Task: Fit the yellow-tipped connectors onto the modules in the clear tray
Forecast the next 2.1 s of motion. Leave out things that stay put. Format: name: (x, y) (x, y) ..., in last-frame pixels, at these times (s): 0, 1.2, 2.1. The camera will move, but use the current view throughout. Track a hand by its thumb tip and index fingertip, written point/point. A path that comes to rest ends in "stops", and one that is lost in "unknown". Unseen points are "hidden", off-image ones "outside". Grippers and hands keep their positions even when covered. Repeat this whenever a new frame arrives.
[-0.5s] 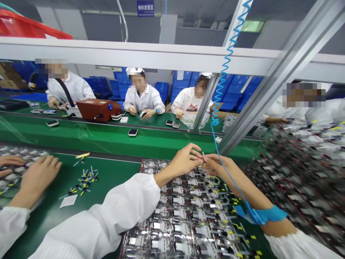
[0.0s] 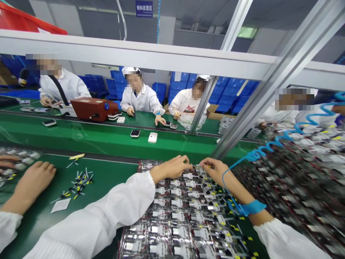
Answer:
yellow-tipped black connector: (202, 167) (195, 168) (194, 168)
left hand: (181, 169)/(192, 172) (190, 170)/(191, 165) (188, 170)/(192, 163)
right hand: (200, 163)/(201, 165) (189, 166)/(192, 168) (188, 167)/(191, 169)

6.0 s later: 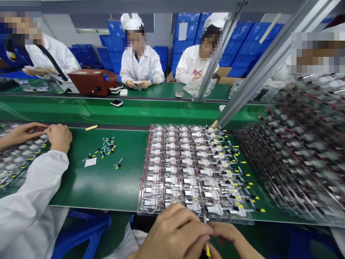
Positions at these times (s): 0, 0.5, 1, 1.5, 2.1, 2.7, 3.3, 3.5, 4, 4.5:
yellow-tipped black connector: (206, 241) (220, 230) (230, 221) (227, 215) (216, 210) (216, 215) (214, 211) stops
left hand: (207, 233)/(212, 233) (179, 206)/(194, 210) (187, 208)/(199, 209) (191, 208)/(197, 208) (198, 214)/(201, 204) stops

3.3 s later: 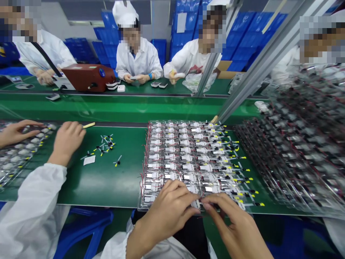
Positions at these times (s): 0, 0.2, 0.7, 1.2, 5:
left hand: (199, 211)/(201, 200) (199, 211)/(201, 200) (199, 211)/(201, 200) (199, 211)/(201, 200) (163, 205)/(178, 208)

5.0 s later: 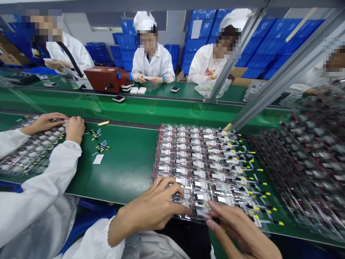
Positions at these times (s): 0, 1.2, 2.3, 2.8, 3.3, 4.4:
left hand: (173, 207)/(189, 212) (184, 213)/(190, 201) (185, 212)/(188, 203) stops

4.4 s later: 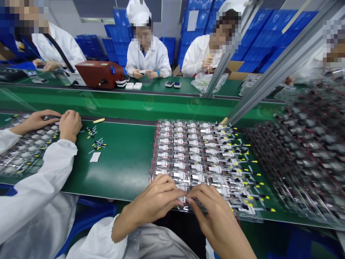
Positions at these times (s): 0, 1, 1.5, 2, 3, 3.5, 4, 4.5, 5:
yellow-tipped black connector: hidden hidden hidden (174, 212) (185, 204) (183, 202) (173, 199) (171, 198) (171, 197)
left hand: (184, 204)/(188, 196) (114, 152)/(117, 148) unknown

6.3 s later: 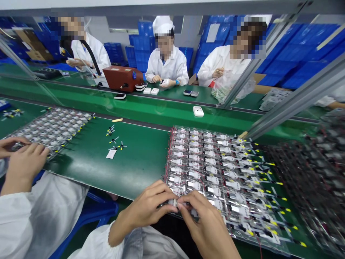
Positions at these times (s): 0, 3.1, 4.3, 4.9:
left hand: (177, 210)/(180, 201) (166, 189)/(181, 194) (178, 197)/(181, 188) (178, 196)/(181, 188)

